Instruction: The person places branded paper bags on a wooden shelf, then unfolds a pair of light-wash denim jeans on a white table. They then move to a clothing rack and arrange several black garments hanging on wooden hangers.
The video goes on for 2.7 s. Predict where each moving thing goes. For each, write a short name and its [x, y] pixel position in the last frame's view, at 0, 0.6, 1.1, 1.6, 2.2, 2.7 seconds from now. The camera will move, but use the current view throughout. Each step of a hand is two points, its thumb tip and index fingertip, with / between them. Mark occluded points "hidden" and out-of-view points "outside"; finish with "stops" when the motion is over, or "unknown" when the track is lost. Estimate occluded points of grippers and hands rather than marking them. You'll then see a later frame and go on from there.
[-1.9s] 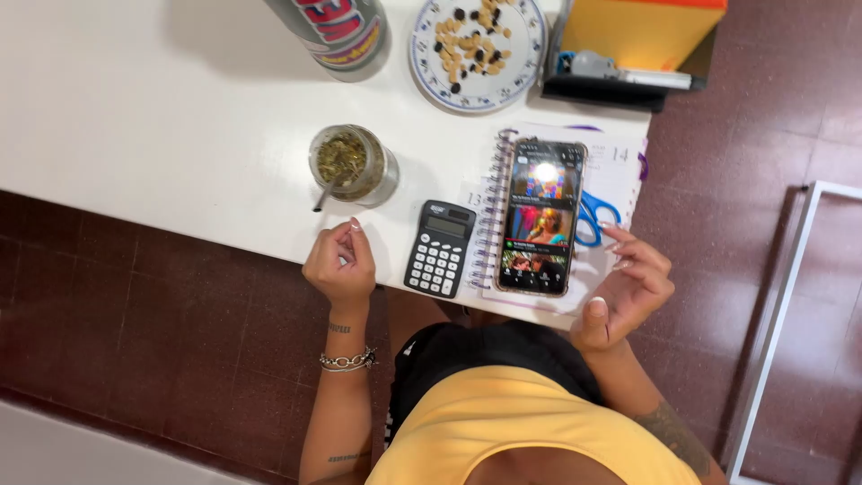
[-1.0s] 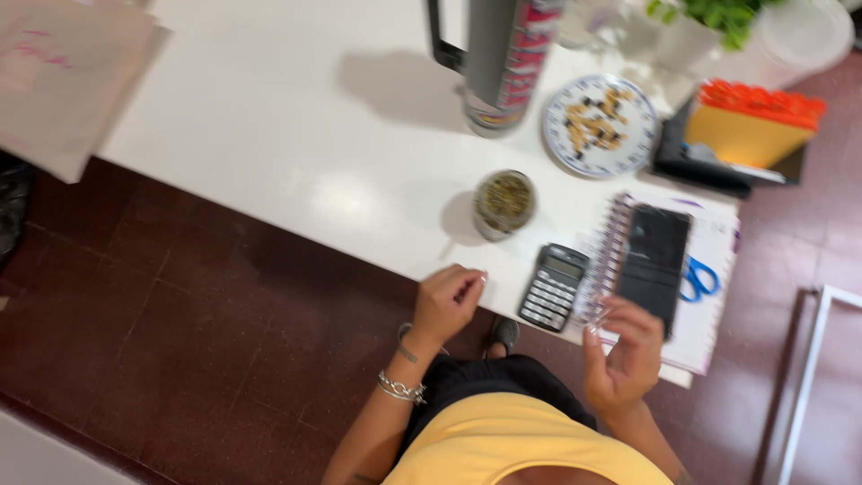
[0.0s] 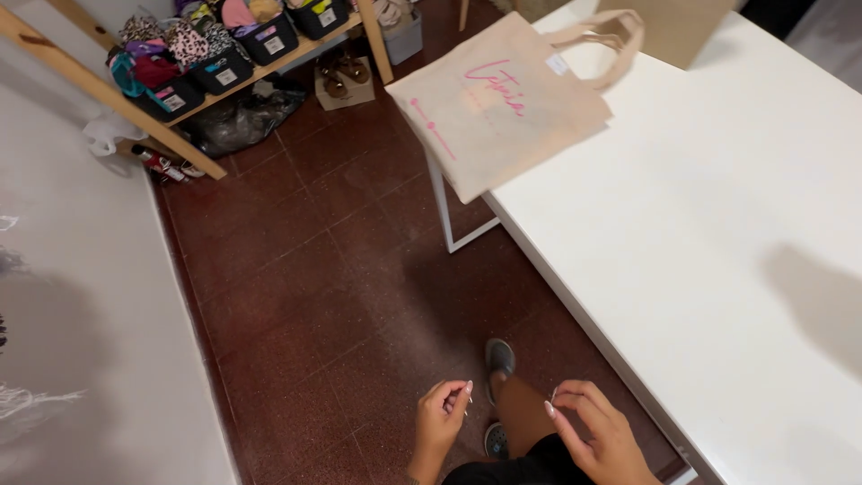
beige tote bag with pink lettering: [498, 108] [498, 108] [498, 108] [498, 108] [508, 132] [496, 94]
pair of brown branded paper bags: [667, 24] [667, 24] [667, 24] [667, 24] [722, 2] [723, 20]
left hand: [469, 390]/[471, 391] [387, 249]/[385, 242] [357, 160]/[362, 158] [439, 29]/[447, 12] [564, 48]/[566, 25] outside
right hand: [550, 414]/[552, 407] [484, 145]/[505, 113] [474, 76]/[513, 34] [536, 53]/[597, 33] outside outside

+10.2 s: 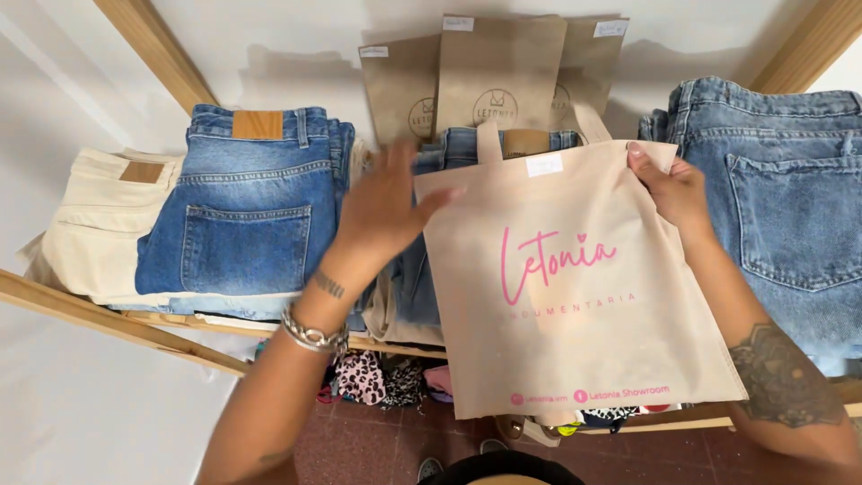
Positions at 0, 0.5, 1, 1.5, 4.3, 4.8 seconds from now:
beige tote bag with pink lettering: [572, 280] [562, 237] [528, 212] [536, 207] hidden hidden
left hand: [459, 190]/[415, 148] [425, 175]/[429, 187] [418, 139]/[410, 156] [519, 169]/[508, 128] unknown
right hand: [632, 150]/[628, 159] [667, 113]/[665, 134] [481, 267]/[490, 200] [490, 271]/[495, 201] outside unknown

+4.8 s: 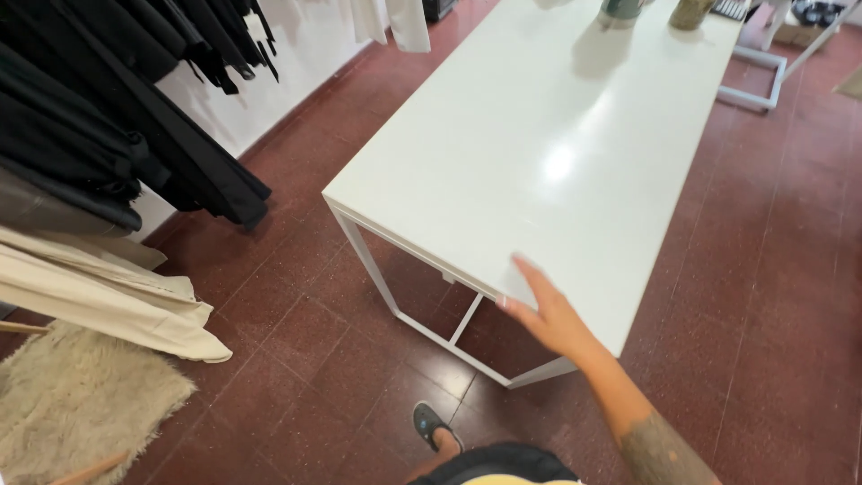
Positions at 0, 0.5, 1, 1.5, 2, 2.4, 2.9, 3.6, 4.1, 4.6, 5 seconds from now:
right hand: [500, 303]/[515, 259] [474, 233]/[501, 201] [442, 139]/[471, 121] [347, 143]/[363, 123] [296, 276]/[297, 267] [379, 465]/[370, 463] outside outside outside outside outside

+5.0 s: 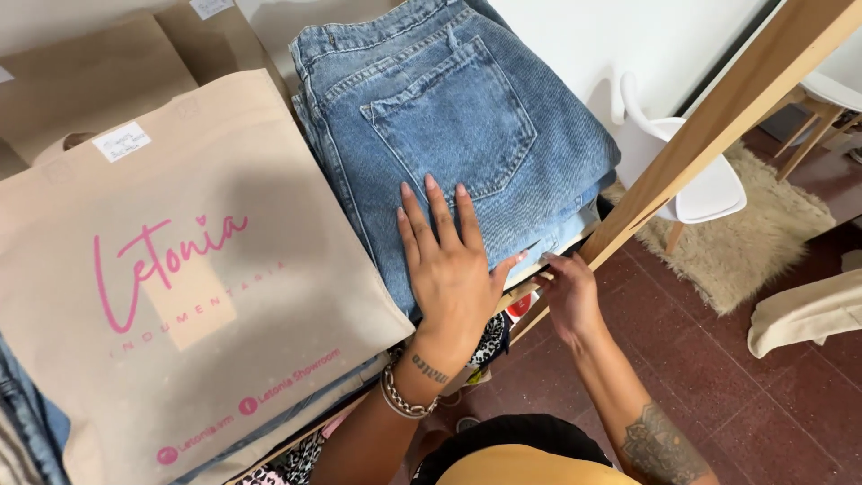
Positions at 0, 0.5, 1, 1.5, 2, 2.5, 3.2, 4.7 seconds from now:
light-wash denim jeans: [451, 141] [451, 141] [479, 147] [671, 279] outside outside outside hidden
left hand: [520, 259]/[460, 187] [536, 239]/[475, 177] [523, 285]/[507, 242] [515, 420]/[475, 327] outside outside unknown
right hand: [550, 257]/[555, 260] [534, 274]/[577, 259] [588, 258]/[596, 196] [837, 393]/outside outside outside unknown

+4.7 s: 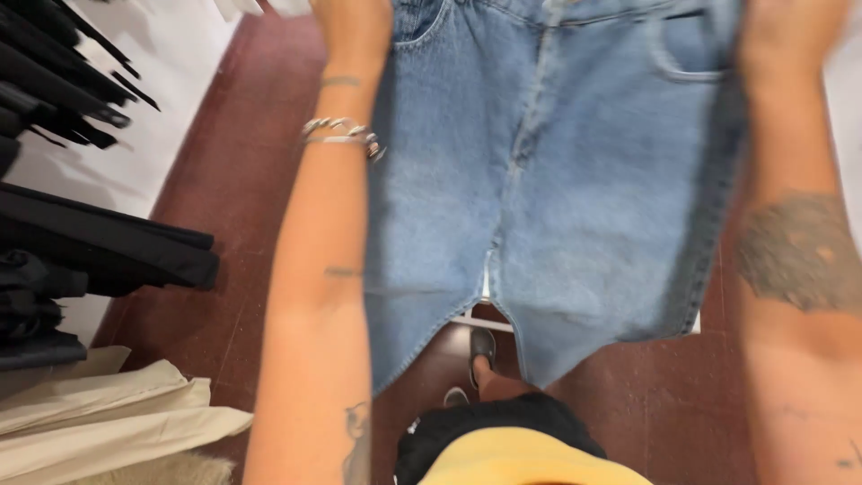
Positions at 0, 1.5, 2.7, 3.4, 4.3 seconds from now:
light-wash denim jeans: hidden [496, 196] [498, 187] [495, 197] [499, 176]

